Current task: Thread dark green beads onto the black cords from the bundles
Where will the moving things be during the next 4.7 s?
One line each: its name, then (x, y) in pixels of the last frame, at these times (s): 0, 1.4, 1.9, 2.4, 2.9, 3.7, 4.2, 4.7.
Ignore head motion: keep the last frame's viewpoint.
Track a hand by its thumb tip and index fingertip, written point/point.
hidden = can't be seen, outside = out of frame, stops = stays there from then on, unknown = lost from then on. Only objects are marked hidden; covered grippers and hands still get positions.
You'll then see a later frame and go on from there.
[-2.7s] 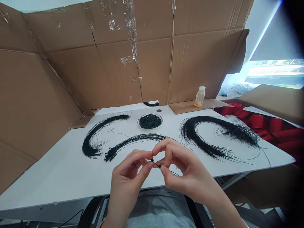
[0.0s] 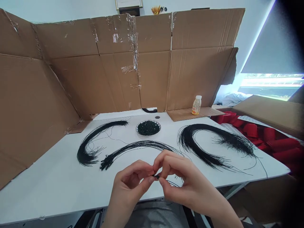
black cord with green beads: (157, 177) (157, 178) (156, 177) (154, 175) (154, 172) (155, 166) (173, 162) (171, 163)
left hand: (154, 175)/(153, 174) (155, 176)/(153, 171) (155, 176)/(152, 172) (154, 175)/(150, 170) (150, 170)/(146, 160) (149, 166)/(150, 164) (143, 173)/(148, 174) (144, 170)/(148, 173)
right hand: (162, 183)/(168, 187) (161, 183)/(168, 188) (162, 183)/(166, 188) (156, 178)/(162, 185) (153, 176)/(159, 174) (158, 169)/(158, 174) (166, 160)/(167, 165) (161, 160)/(164, 166)

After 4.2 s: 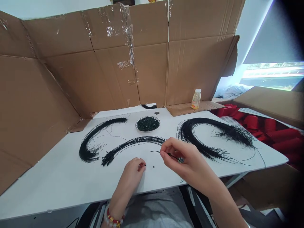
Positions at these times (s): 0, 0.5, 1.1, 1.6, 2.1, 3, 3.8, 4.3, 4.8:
black cord with green beads: (170, 155) (168, 156) (153, 153) (152, 167) (151, 168) (152, 167) (152, 166) stops
dark green bead: (145, 165) (145, 165) (145, 153) (141, 164) (143, 165) (144, 166) (146, 165) stops
left hand: (143, 167)/(148, 168) (144, 164)/(148, 167) (144, 152)/(145, 154) (141, 163)/(140, 163) (143, 165)/(140, 166) (146, 166)/(142, 167) (147, 165)/(142, 166) (148, 165)/(143, 164) (150, 166)/(146, 165)
right hand: (163, 153)/(164, 158) (159, 154)/(161, 160) (155, 152)/(158, 158) (152, 170)/(162, 174) (152, 172)/(160, 176) (152, 167)/(162, 172) (152, 170)/(158, 174) (152, 172)/(158, 175) (150, 170)/(154, 175)

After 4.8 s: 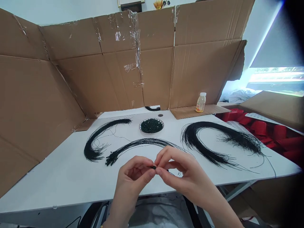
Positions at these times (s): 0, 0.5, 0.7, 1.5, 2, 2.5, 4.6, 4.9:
black cord with green beads: (156, 168) (157, 169) (157, 169) (158, 173) (158, 174) (157, 172) (167, 165) (198, 154)
left hand: (156, 168)/(152, 167) (148, 164)/(146, 161) (148, 164)/(147, 162) (150, 170)/(146, 168) (151, 172)/(146, 171) (154, 171)/(149, 167) unknown
right hand: (157, 172)/(161, 176) (158, 173)/(167, 177) (158, 173)/(166, 177) (159, 179)/(168, 183) (160, 181)/(170, 186) (159, 179)/(166, 184) (160, 169)/(161, 170) (184, 145)/(185, 151)

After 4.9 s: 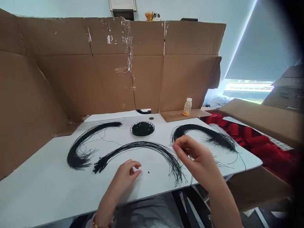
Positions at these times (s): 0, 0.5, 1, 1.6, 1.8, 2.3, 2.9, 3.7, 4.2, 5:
black cord with green beads: (186, 154) (171, 156) (157, 172) (157, 174) (156, 174) (155, 176) (153, 171) (139, 166) (144, 162) (145, 176)
dark green bead: (149, 172) (149, 169) (139, 168) (141, 169) (141, 170) (142, 170) (142, 171) hidden hidden hidden
left hand: (140, 169)/(142, 168) (150, 168)/(151, 170) (139, 165)/(143, 168) (141, 166)/(145, 167) (143, 166)/(145, 170) (142, 168)/(144, 171) (141, 170)/(141, 173) (128, 160)/(130, 167) (135, 165)/(134, 167) (139, 183)/(141, 187)
right hand: (174, 146)/(175, 152) (160, 153)/(162, 159) (144, 169)/(149, 175) (145, 172)/(151, 177) (145, 173)/(151, 177) (145, 175)/(151, 181) (142, 173)/(145, 178) (143, 168)/(144, 171) (148, 160)/(154, 167) (147, 170)/(154, 174)

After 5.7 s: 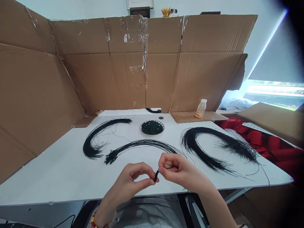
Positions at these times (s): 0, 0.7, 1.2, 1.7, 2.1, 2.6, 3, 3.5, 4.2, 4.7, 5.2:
black cord with green beads: (156, 175) (154, 181) (134, 162) (141, 139) (145, 141) (146, 141) hidden hidden hidden hidden hidden
left hand: (156, 181)/(156, 182) (149, 187)/(152, 188) (97, 158)/(99, 159) (110, 146)/(109, 147) (114, 150)/(112, 151) (114, 147)/(113, 148) (145, 145)/(144, 141) (149, 143)/(150, 140) (151, 145)/(151, 141) (108, 141)/(108, 137) (101, 148)/(100, 146)
right hand: (157, 173)/(163, 176) (157, 183)/(160, 183) unknown

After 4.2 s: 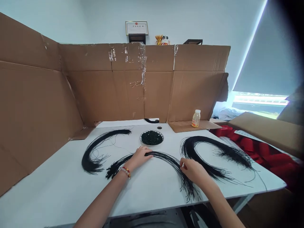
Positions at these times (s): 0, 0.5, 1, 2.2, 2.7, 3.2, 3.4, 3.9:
single black cord: hidden hidden hidden (66, 182) (70, 186) (76, 193) (86, 196) (117, 174)
thin bundle of plain black cords: (95, 142) (95, 142) (95, 142) (92, 145) (90, 147) (88, 148) (85, 150) (88, 149)
left hand: (152, 156)/(152, 152) (109, 154)/(108, 149) (101, 162)/(100, 159) (101, 158)/(100, 156) (102, 158)/(101, 155) (103, 159)/(102, 156) (102, 158)/(102, 154) (118, 145)/(117, 141)
right hand: (179, 168)/(180, 166) (176, 166)/(177, 172) (116, 167)/(117, 163) (44, 223)/(45, 223) unknown

